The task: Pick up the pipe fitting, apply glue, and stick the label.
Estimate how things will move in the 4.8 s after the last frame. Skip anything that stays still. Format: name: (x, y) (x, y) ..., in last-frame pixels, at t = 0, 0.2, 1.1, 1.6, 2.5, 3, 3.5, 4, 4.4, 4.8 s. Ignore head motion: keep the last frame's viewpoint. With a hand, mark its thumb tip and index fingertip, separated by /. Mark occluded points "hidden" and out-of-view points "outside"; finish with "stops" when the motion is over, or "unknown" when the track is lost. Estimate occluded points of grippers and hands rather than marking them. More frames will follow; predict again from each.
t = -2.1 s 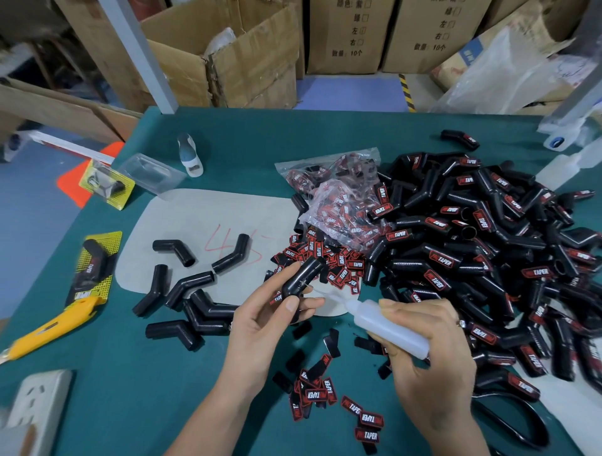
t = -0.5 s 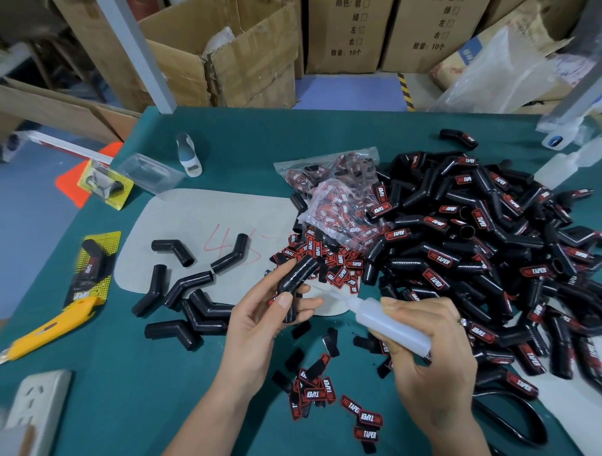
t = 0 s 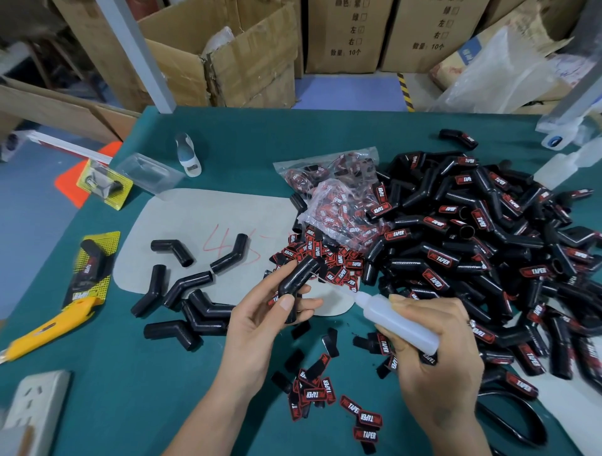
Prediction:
white plastic glue bottle: (395, 322) (397, 321) (398, 322) (398, 321) (391, 324) (385, 327) (381, 328) (390, 298) (369, 297) (375, 302)
left hand: (289, 292)/(288, 261) (287, 294)/(288, 260) (288, 296)/(289, 264) (286, 293)/(286, 262) (289, 289)/(287, 259) (284, 291)/(287, 259) (285, 292)/(287, 260) (277, 287)/(286, 259) (284, 286)/(287, 258) (284, 286)/(285, 257)
right hand: (386, 323)/(396, 308) (387, 323)/(397, 308) (389, 324)/(398, 308) (388, 325)/(397, 308) (382, 326)/(390, 310) (372, 325)/(386, 312) (372, 328)/(383, 314) (375, 304)/(400, 290) (358, 302)/(369, 292) (363, 306)/(365, 287)

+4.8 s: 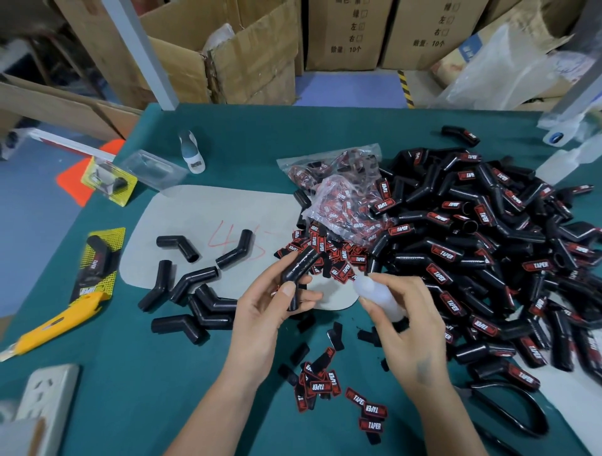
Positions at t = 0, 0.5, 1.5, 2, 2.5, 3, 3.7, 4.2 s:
white plastic glue bottle: (380, 295) (382, 302) (387, 303) (387, 303) (387, 303) (392, 294) (377, 290) (381, 292)
left hand: (291, 279)/(292, 251) (288, 279)/(287, 250) (294, 281)/(293, 251) (292, 283)/(293, 252) (291, 282)/(293, 252) (285, 278)/(286, 249) (289, 283)/(285, 268) (296, 282)/(296, 265)
right hand: (368, 299)/(370, 280) (376, 305)/(378, 287) (380, 304)/(381, 288) (378, 304)/(379, 290) (381, 304)/(381, 289) (379, 296)/(387, 272) (376, 293)/(380, 277) (387, 288)/(405, 270)

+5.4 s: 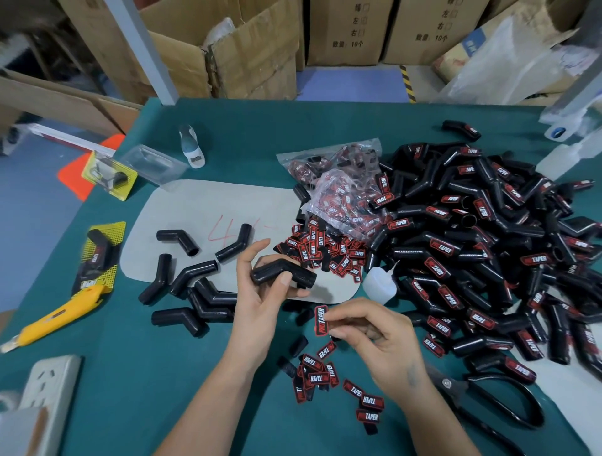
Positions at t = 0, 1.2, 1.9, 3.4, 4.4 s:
black angled pipe fitting: (283, 269) (312, 287) (315, 292) stops
red and black TAPER label: (321, 321) (334, 307) (327, 313) stops
left hand: (287, 272)/(269, 241) (310, 298)/(306, 253) (313, 307)/(310, 258) (315, 307)/(312, 259) (319, 306)/(312, 260)
right hand: (332, 322)/(327, 312) (335, 309)/(340, 309) (329, 312)/(332, 316) stops

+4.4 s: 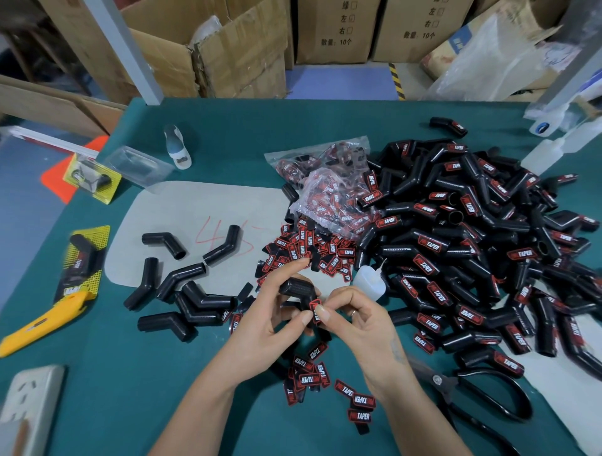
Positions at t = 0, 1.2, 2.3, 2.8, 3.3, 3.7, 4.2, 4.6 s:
red and black TAPER label: (317, 311) (314, 303) (315, 295) stops
left hand: (308, 307)/(299, 260) (305, 298)/(282, 242) (303, 292)/(288, 260) (303, 292)/(294, 267) (308, 298)/(300, 271) (309, 299)/(295, 281) (307, 297)/(316, 295) (307, 298)/(317, 287)
right hand: (317, 311)/(321, 315) (320, 304)/(326, 299) (320, 305)/(317, 305) (319, 305)/(317, 302) (325, 300)/(323, 308) (323, 301)/(322, 306) (325, 305)/(323, 309) (325, 303)/(320, 303)

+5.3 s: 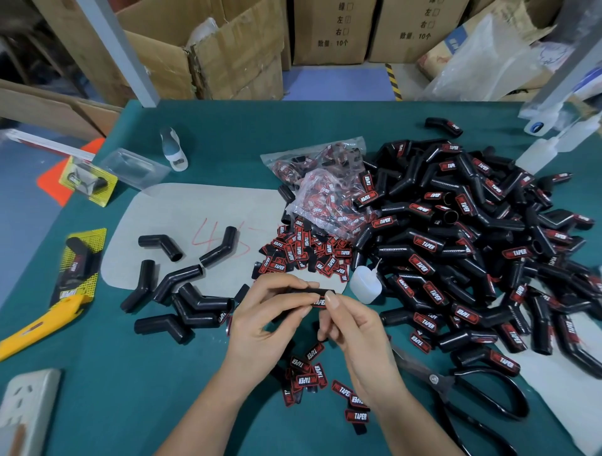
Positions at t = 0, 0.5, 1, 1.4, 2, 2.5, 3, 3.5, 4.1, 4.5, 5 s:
left hand: (305, 302)/(312, 294) (303, 300)/(313, 283) (307, 302)/(317, 286) (308, 301)/(315, 281) (311, 306)/(315, 286) (309, 297)/(317, 294) (310, 302)/(313, 297) (310, 303)/(314, 298) (300, 299)/(317, 290) (298, 299)/(318, 289) (309, 303)/(314, 297)
right hand: (328, 294)/(319, 327) (331, 294)/(316, 327) (328, 295)/(326, 328) (330, 293)/(328, 330) (328, 293)/(327, 328) (335, 291)/(329, 330) (331, 293)/(316, 331) (329, 293)/(319, 333) (337, 294)/(316, 325) (336, 292)/(310, 317) (327, 294)/(314, 336)

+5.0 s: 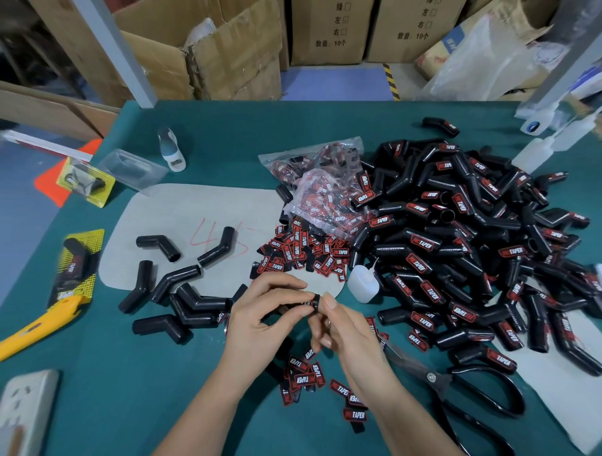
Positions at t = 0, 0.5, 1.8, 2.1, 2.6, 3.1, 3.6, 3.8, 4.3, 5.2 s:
black angled pipe fitting: (294, 303) (294, 303) (301, 298) (298, 302) (302, 304) (307, 307) (310, 302) (306, 302) (303, 304) (295, 298)
red and black TAPER label: (311, 303) (312, 303) (319, 301) (317, 303) (320, 299) (328, 300) (327, 303) (322, 306) (320, 311) (309, 302)
left hand: (306, 303)/(312, 296) (308, 303)/(312, 295) (302, 307)/(304, 275) (305, 303)/(311, 295) (304, 308)/(312, 290) (309, 310)/(310, 293) (303, 306)/(303, 287) (302, 309)/(299, 283) (304, 305)/(297, 283) (304, 301)/(303, 278)
right hand: (324, 294)/(312, 335) (323, 296)/(314, 333) (331, 292)/(332, 328) (330, 291)/(335, 329) (333, 291)/(335, 328) (315, 307)/(306, 302) (316, 308)/(316, 303) (308, 311)/(309, 300) (313, 310)/(308, 301) (327, 299)/(316, 305)

